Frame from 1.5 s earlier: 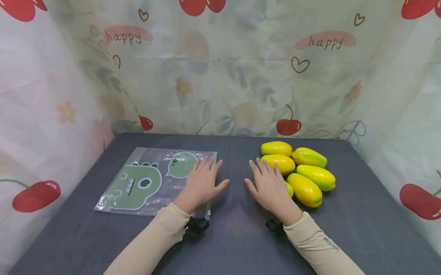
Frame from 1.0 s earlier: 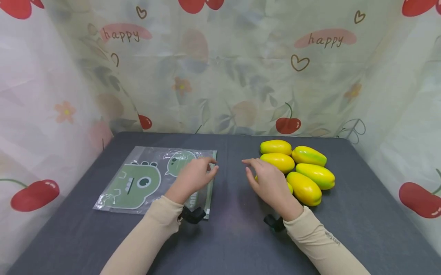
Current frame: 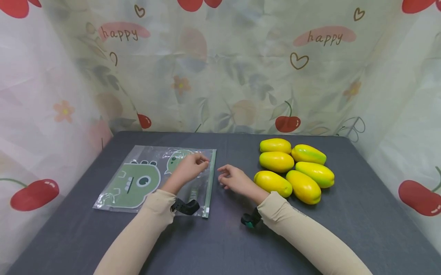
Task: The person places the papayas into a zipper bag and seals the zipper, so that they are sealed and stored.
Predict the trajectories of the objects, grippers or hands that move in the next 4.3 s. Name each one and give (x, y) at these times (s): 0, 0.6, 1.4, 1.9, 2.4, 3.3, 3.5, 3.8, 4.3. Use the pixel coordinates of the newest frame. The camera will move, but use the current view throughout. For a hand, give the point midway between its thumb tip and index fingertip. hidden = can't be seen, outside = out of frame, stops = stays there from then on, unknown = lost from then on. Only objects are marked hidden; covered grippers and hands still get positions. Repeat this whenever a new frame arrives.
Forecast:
left hand: (209, 161) (210, 170) (212, 172) (210, 173) (205, 166) (196, 153) (194, 149) (192, 146) (193, 145)

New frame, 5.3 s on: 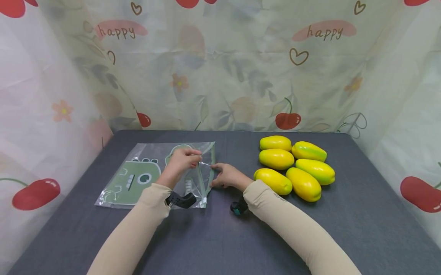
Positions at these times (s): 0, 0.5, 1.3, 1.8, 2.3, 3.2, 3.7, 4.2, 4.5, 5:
clear zipper bag with green dinosaur print: (159, 173) (159, 173) (159, 174) (159, 174) (161, 173) (167, 173) (171, 174) (173, 173) stops
yellow papaya: (273, 182) (273, 182) (273, 182) (273, 182) (272, 182) (267, 183) (261, 172) (248, 170) (239, 175) (233, 178)
left hand: (202, 155) (203, 156) (204, 156) (203, 156) (204, 156) (208, 154) (212, 154) (214, 154) (215, 155) (217, 155)
right hand: (211, 174) (223, 162) (262, 157) (265, 166) (264, 172) (260, 176) (255, 166) (243, 165) (235, 169) (229, 174)

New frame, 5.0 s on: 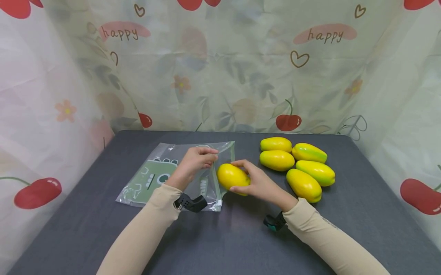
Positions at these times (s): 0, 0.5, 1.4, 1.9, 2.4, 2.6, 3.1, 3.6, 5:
yellow papaya: (234, 179) (228, 181) (217, 182) (211, 183) (210, 184) (210, 184) (213, 182) stops
right hand: (230, 175) (228, 176) (229, 178) (226, 181) (225, 183) (226, 183) (233, 176) (269, 151) (298, 175)

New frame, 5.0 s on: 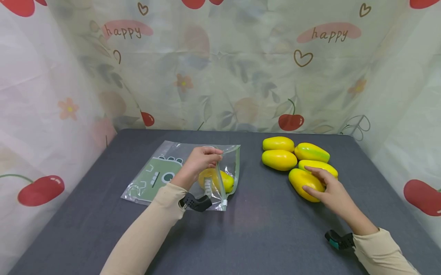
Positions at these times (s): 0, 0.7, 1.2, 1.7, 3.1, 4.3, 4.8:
yellow papaya: (306, 185) (299, 187) (296, 184) (285, 178) (248, 189) (231, 185) (224, 184)
right hand: (300, 175) (293, 182) (289, 179) (279, 174) (243, 187) (233, 179) (231, 178)

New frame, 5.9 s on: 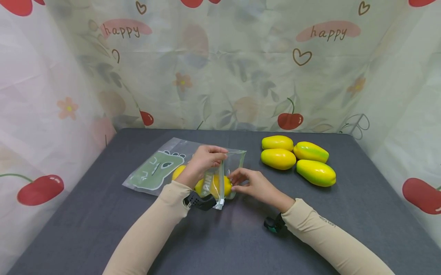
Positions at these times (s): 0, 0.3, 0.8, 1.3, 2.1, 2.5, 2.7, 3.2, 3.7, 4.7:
right hand: (230, 182) (230, 184) (230, 186) (230, 185) (245, 170) (264, 158) (273, 154) (295, 149) (309, 156) (313, 167)

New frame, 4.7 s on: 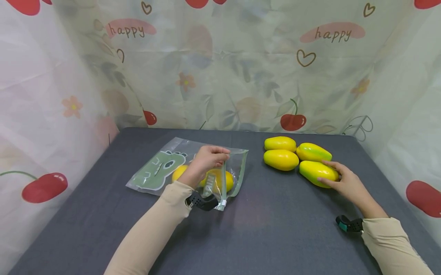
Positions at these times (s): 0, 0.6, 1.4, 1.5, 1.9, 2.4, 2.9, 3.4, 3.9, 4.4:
yellow-green papaya: (319, 173) (318, 174) (320, 165) (318, 163) (301, 162) (273, 173) (256, 186) (248, 192) (244, 190) (238, 190)
right hand: (316, 168) (316, 168) (319, 161) (317, 160) (300, 161) (274, 172) (256, 185) (248, 190) (245, 187) (239, 187)

